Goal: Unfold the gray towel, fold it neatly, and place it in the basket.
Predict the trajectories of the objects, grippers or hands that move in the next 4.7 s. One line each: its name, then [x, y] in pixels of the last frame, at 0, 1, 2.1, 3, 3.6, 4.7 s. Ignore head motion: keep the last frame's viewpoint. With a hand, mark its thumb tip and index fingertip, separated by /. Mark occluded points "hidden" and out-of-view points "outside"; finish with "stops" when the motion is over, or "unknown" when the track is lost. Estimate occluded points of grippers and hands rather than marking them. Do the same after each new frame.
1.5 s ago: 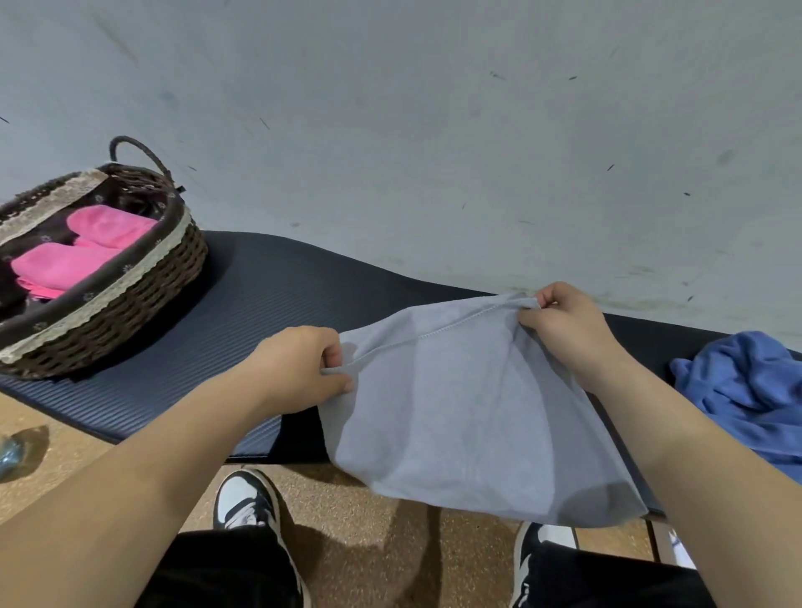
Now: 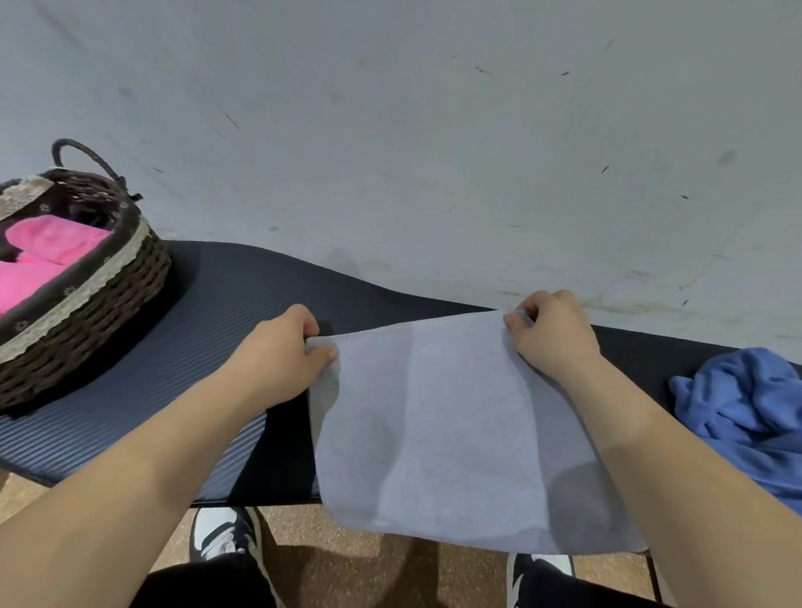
gray towel: [454, 436] [468, 532] [449, 416] [451, 421] [446, 409] [443, 411]
left hand: [331, 341]/[314, 340] [326, 399]/[319, 387] [368, 292]/[357, 273] [305, 510]/[311, 500] [307, 446]/[299, 444] [338, 344]/[327, 358]
right hand: [512, 312]/[519, 316] [652, 387]/[679, 409] [549, 315]/[558, 296] [440, 577]/[483, 526] [575, 509]/[583, 520] [549, 355]/[550, 368]

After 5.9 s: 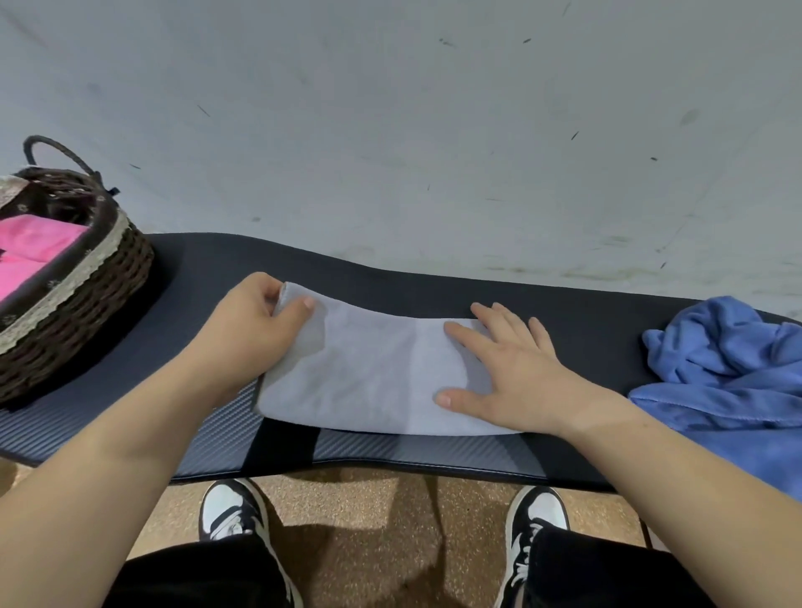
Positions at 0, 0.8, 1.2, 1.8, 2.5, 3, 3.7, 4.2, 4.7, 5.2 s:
gray towel: [395, 372] [472, 387] [468, 372] [433, 367] [481, 382] [471, 370] [369, 373] [271, 358] outside outside
left hand: [313, 295]/[298, 305] [510, 311]/[485, 306] [433, 331]/[400, 347] [416, 315]/[395, 319] [488, 342]/[480, 337] [494, 352]/[439, 308] [409, 385]/[383, 284] [257, 402]/[247, 361] outside outside
right hand: [438, 389]/[448, 319] [505, 321]/[500, 348] [494, 341]/[511, 352] [434, 411]/[448, 318] [505, 319]/[491, 348] [490, 327]/[481, 367] [406, 340]/[393, 339] [328, 327]/[328, 337] [84, 273]/[113, 299] outside

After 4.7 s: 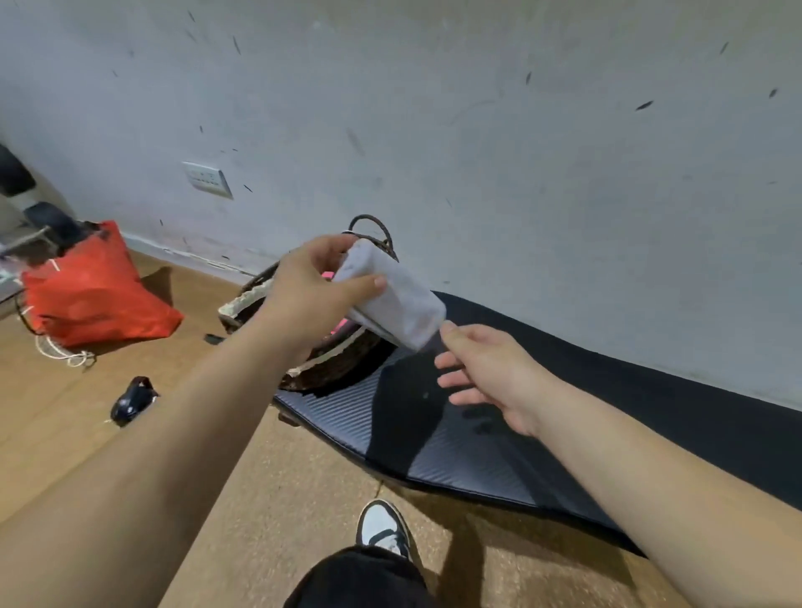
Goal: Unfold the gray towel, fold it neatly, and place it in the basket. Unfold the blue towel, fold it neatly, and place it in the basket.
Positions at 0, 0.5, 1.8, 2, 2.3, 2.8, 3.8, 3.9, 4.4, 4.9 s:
gray towel: [391, 298] [294, 307] [296, 327] stops
blue towel with lettering: outside outside outside outside outside outside outside outside [746, 484] [690, 464]
left hand: [384, 281]/[365, 246] [294, 282]/[280, 276] [342, 306]/[314, 303] [424, 294]/[415, 292] [648, 400]/[641, 410] outside [759, 429]/[793, 428] [710, 404]/[716, 409] [601, 398]/[610, 367] [623, 432]/[624, 443]
right hand: [444, 319]/[437, 338] [357, 277]/[356, 301] [414, 297]/[407, 317] [480, 312]/[468, 333] [649, 394]/[651, 424] outside outside [786, 450]/[783, 387] [709, 475]/[715, 467] [707, 482]/[733, 488]

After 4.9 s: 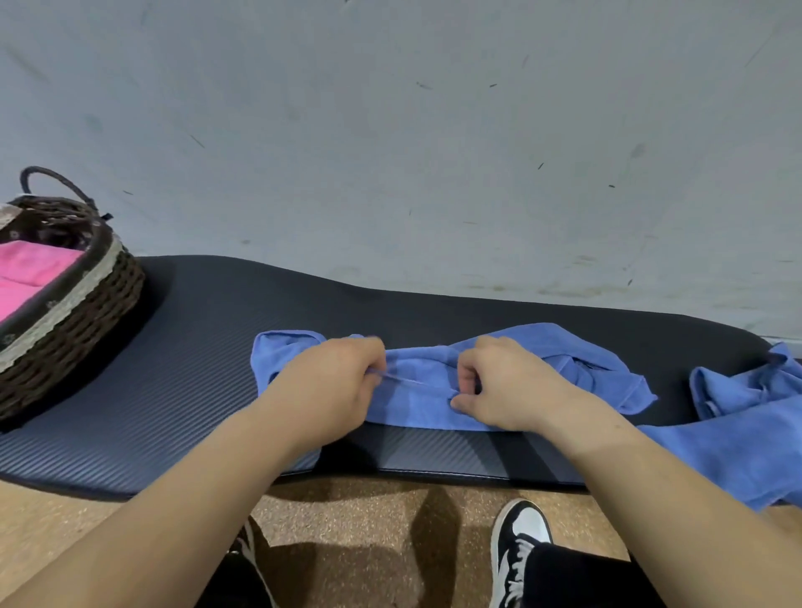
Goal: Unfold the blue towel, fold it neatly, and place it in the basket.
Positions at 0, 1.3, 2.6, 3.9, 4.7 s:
blue towel with lettering: [445, 380] [428, 367] [415, 368] [387, 382] [353, 363]
left hand: [369, 369]/[370, 381] [239, 290]/[256, 275] [239, 366]/[215, 382] [247, 353]/[223, 347] [306, 366]/[274, 316]
right hand: [455, 394]/[471, 394] [520, 285]/[529, 303] [356, 389]/[366, 347] [347, 439]/[359, 365] [341, 380]/[366, 333]

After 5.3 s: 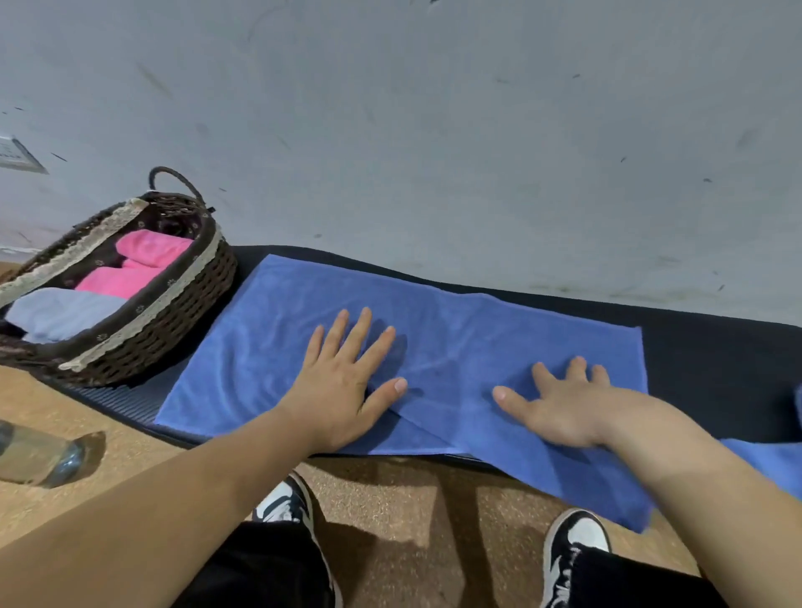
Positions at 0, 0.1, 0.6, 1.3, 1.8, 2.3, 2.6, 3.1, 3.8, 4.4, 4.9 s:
blue towel with lettering: [432, 372] [432, 371] [447, 357] [469, 374] [460, 379] [466, 390] [473, 385] [473, 385] [517, 387] [509, 379] [609, 402]
left hand: [400, 380]/[390, 328] [440, 386]/[431, 336] [552, 384]/[523, 355] [555, 427]/[544, 426] [547, 495]/[530, 445] [526, 488]/[510, 483] [537, 416]/[511, 347] [566, 422]/[536, 352] [705, 497]/[698, 499] [724, 484]/[711, 483] [782, 476]/[759, 484]
right hand: [494, 388]/[536, 358] [526, 381]/[565, 355] [626, 353]/[658, 370] [671, 375]/[681, 406] [600, 462]/[621, 443] [629, 439]/[668, 479] [579, 411]/[585, 356] [645, 379]/[628, 401] [706, 352]/[714, 372] [679, 310]/[693, 318] outside

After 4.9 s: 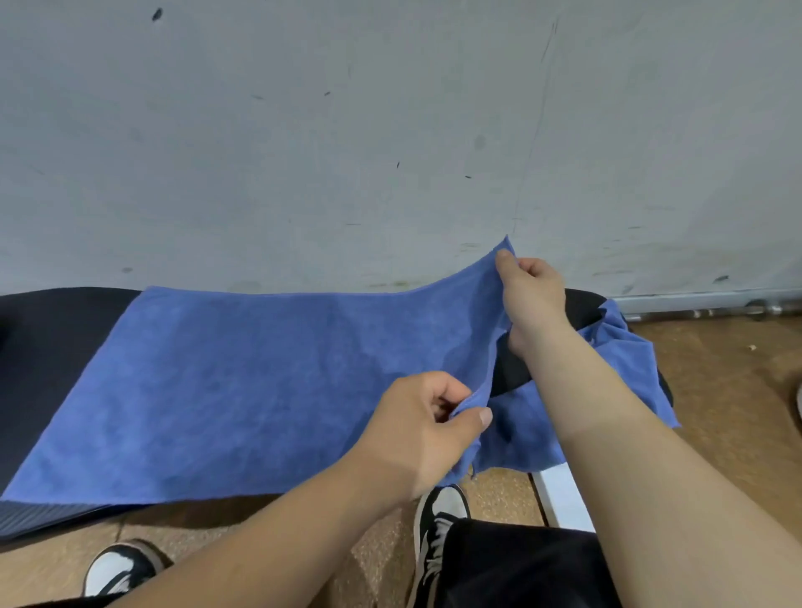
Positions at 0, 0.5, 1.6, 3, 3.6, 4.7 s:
blue towel with lettering: [276, 391] [164, 405] [132, 418] [197, 417] [194, 411] [190, 403]
left hand: [475, 411]/[465, 422] [186, 399]/[175, 425] [32, 431]/[7, 463] [83, 409]/[49, 411] [68, 422]/[46, 422] [48, 390]/[34, 399]
right hand: [504, 253]/[509, 273] [265, 241]/[275, 262] [135, 286]/[135, 296] [212, 308]/[202, 306] [206, 308]/[207, 308] [202, 284]/[224, 282]

